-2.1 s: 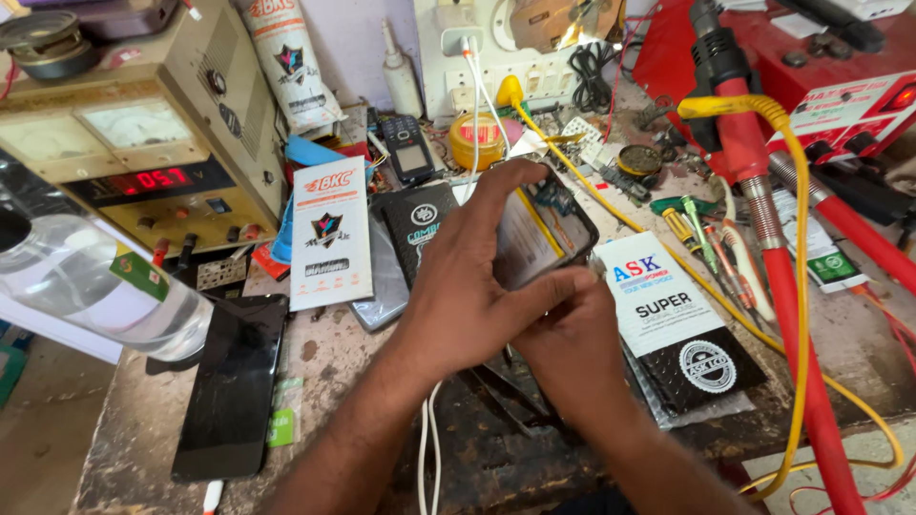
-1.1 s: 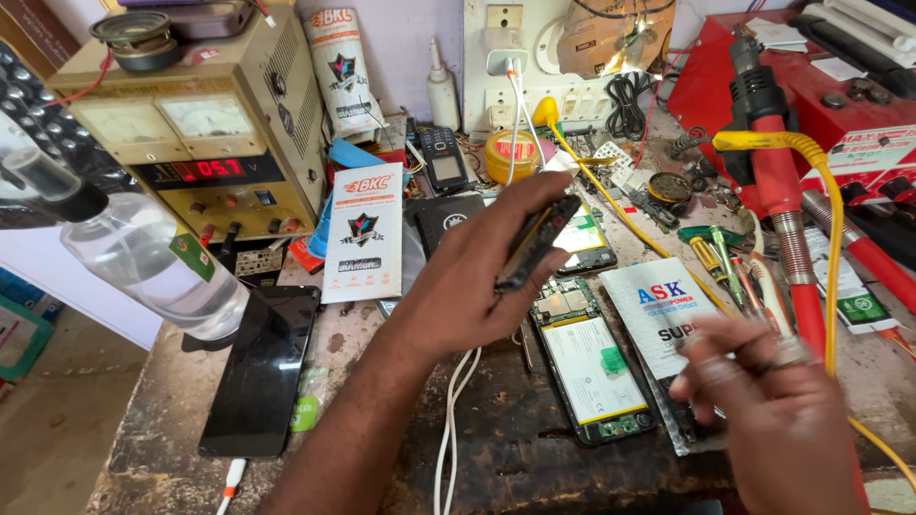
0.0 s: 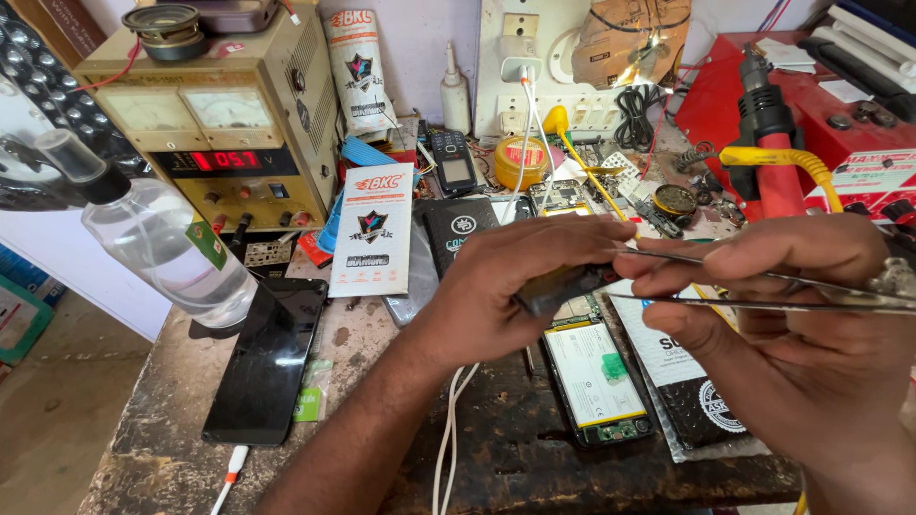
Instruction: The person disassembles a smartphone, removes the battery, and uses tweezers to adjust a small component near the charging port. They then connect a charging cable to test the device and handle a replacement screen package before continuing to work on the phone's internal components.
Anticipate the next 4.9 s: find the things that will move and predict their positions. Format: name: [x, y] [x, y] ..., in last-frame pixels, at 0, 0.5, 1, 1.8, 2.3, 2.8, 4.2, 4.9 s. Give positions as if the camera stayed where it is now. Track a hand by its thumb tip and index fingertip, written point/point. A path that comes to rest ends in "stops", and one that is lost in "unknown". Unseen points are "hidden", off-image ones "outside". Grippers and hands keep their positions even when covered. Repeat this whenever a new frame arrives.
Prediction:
backless smartphone with COMBO screen film: [567, 286] [558, 266] [558, 268] [563, 262] [563, 266] [563, 266] [566, 265] [574, 270]
long metal tweezers: [780, 288] [746, 277] [728, 341] [719, 280] [749, 274] [742, 314] [723, 312] [827, 240]
left hand: [571, 294]/[614, 245] [568, 270]/[605, 239] [557, 269]/[594, 244] [552, 264]/[598, 235] [555, 267]/[601, 241] [557, 270]/[598, 242] [554, 264]/[599, 240] [551, 270]/[614, 242]
right hand: [665, 307]/[731, 249] [634, 293]/[694, 249] [595, 293]/[633, 268] [629, 287]/[672, 261] [634, 284]/[681, 258] [616, 293]/[657, 272] [609, 291]/[643, 264] [814, 269]/[828, 238]

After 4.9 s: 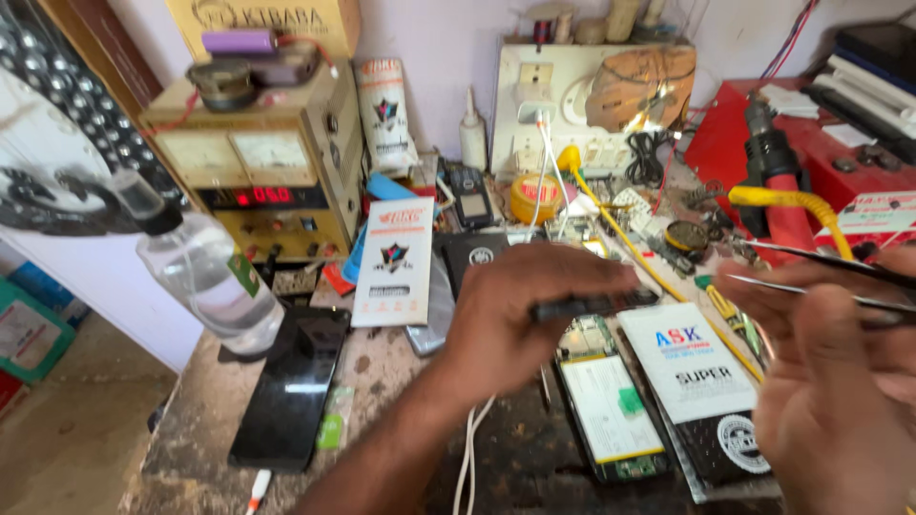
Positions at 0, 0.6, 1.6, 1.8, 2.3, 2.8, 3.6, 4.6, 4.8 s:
backless smartphone with COMBO screen film: [590, 303] [561, 283] [530, 317] [529, 295] [443, 291] [417, 269] [406, 269] [360, 321] [377, 325]
long metal tweezers: [837, 279] [690, 283] [687, 311] stops
white charging cable: [471, 458] [471, 458] [471, 458] [471, 458] [471, 458] [471, 458] outside outside [496, 452]
left hand: [567, 303]/[629, 277] [548, 287]/[598, 258] [542, 366]/[558, 366] [456, 313]/[419, 251] [400, 269]/[470, 287] [411, 246]/[439, 262] [414, 258]/[434, 270] [364, 333]/[401, 296] [371, 347]/[410, 305]
right hand: [826, 307]/[838, 277] [699, 326]/[730, 345] [581, 351]/[550, 331] [570, 335]/[551, 327] [488, 317]/[458, 298] outside/[466, 502] [603, 451]/[568, 459] [533, 434]/[529, 411] [511, 479]/[507, 455]

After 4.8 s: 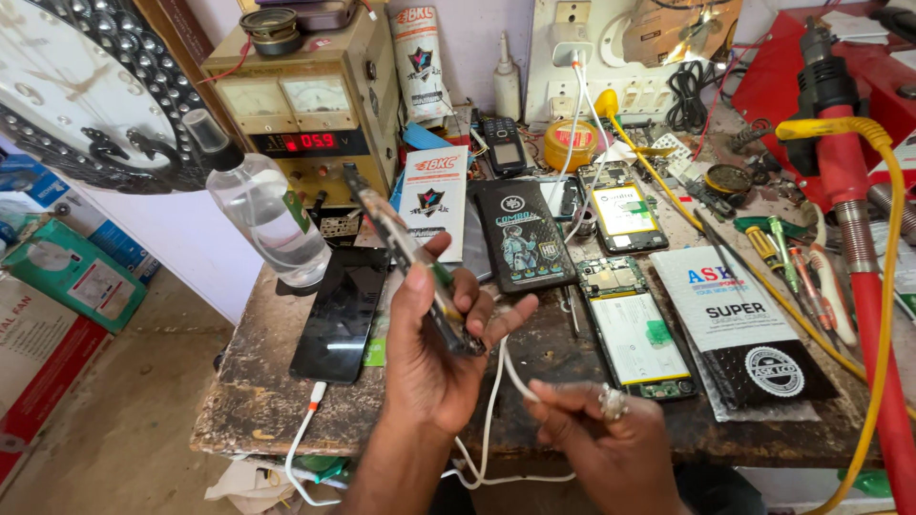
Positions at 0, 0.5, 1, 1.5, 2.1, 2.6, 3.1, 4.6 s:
backless smartphone with COMBO screen film: [415, 262] [429, 260] [454, 254] [467, 209] [472, 203] [482, 201] [502, 200] [504, 215]
white charging cable: [527, 393] [509, 415] [600, 415] [604, 481] [612, 484] [600, 478] [589, 453] [576, 427]
left hand: [410, 278]/[445, 246] [430, 278]/[472, 243] [476, 270]/[487, 236] [464, 188]/[489, 204] [485, 194]/[491, 223] [534, 236]/[498, 186] [562, 251]/[520, 188] [528, 234]/[481, 215]
right hand: [540, 413]/[537, 392] [525, 435]/[519, 412] [586, 299]/[580, 260] [538, 307]/[541, 281] [553, 312]/[544, 287] [552, 319]/[551, 316] [556, 320]/[555, 317] [548, 289]/[532, 264]

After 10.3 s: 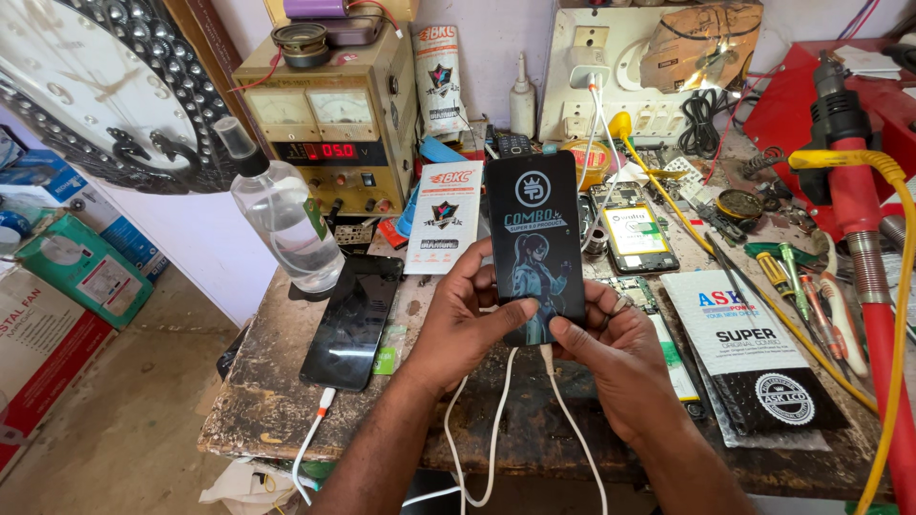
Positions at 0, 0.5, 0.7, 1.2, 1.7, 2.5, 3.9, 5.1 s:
backless smartphone with COMBO screen film: [535, 249] [535, 249] [535, 249] [525, 247] [529, 244] [499, 234] [445, 217] [449, 215]
left hand: [532, 308]/[516, 242] [534, 308]/[517, 241] [533, 308]/[518, 240] [520, 297]/[507, 233] [523, 304]/[506, 231] [491, 280]/[485, 234] [435, 229]/[415, 200] [543, 325]/[554, 282]
right hand: [558, 321]/[554, 290] [558, 321]/[555, 289] [558, 320]/[555, 289] [568, 311]/[551, 290] [563, 317]/[551, 288] [570, 312]/[567, 280] [558, 395]/[561, 368] [733, 420]/[807, 337]

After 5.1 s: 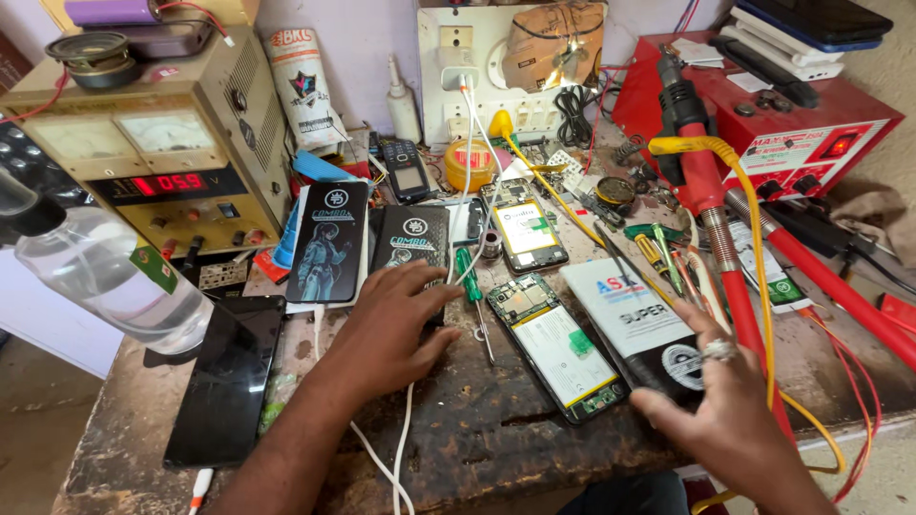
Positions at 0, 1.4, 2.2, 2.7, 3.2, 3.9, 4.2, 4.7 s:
white and black ASK screen sleeve: [641, 326] [527, 303] [419, 264] [437, 265] [529, 312] [538, 293] [544, 295] [553, 302]
black replacement screen with SUPER film: hidden hidden hidden hidden [548, 326] [661, 277] [643, 279] [618, 294]
left hand: [456, 333]/[461, 288] [520, 273]/[515, 248] [368, 217]/[421, 209] [445, 258]/[437, 202] [538, 358]/[541, 239] [556, 364]/[551, 226] [555, 361]/[548, 229] [576, 361]/[575, 230]
right hand: [639, 390]/[687, 302] [553, 413]/[575, 317] [535, 413]/[575, 319] [542, 402]/[568, 327] [585, 362]/[585, 327] [734, 277]/[709, 309] [712, 275]/[688, 290] [596, 320]/[608, 280]

